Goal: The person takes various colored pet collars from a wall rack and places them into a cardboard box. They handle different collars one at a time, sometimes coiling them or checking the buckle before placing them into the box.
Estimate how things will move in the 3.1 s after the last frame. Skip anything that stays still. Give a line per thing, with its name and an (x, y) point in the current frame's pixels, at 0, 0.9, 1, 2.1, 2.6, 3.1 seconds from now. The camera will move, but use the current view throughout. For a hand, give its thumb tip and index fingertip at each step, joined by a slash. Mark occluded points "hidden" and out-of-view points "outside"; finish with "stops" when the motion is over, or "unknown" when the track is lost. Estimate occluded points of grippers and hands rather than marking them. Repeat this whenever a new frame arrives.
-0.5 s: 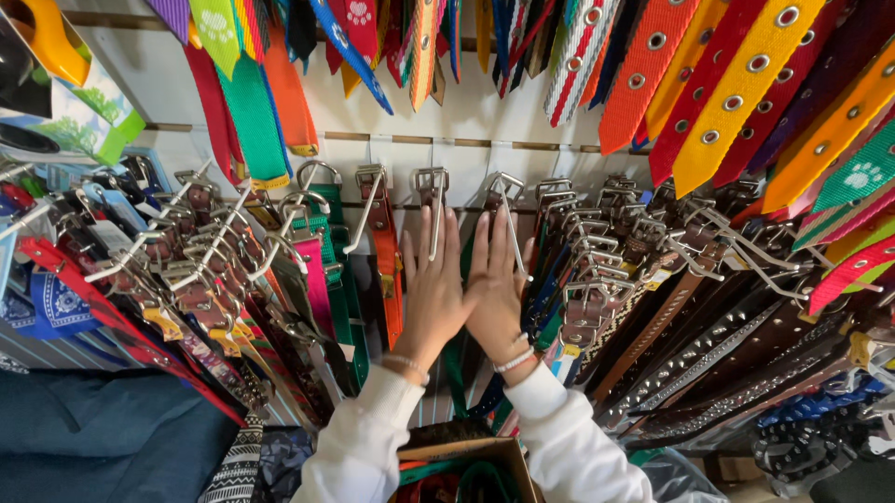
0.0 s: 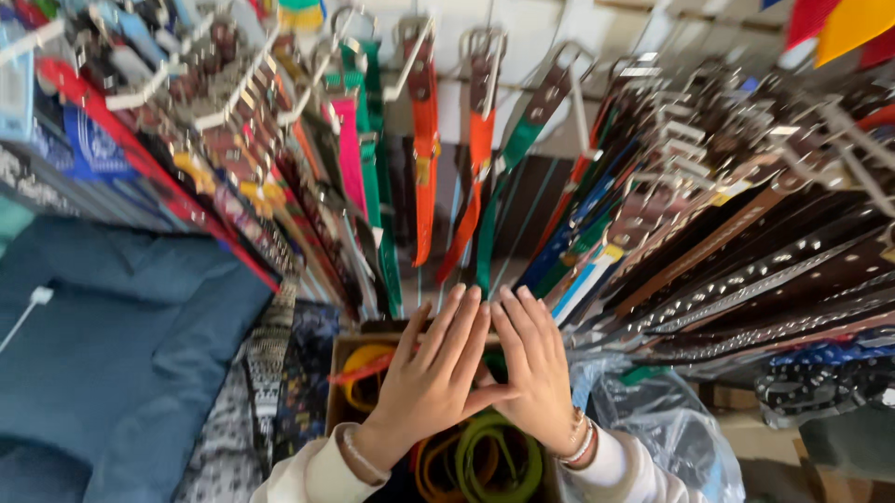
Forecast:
lime green pet collar: (498, 458) (498, 458) (498, 458) (483, 442) (473, 442) (472, 441)
left hand: (525, 385)/(491, 300) (425, 465)/(417, 449) (423, 465)/(417, 452) (459, 442)/(465, 428) (438, 446)/(436, 412) (444, 451)/(438, 403)
right hand: (468, 349)/(492, 297) (482, 462)/(473, 443) (501, 455)/(493, 421) (465, 488)/(449, 482) (466, 462)/(456, 418) (452, 457)/(444, 408)

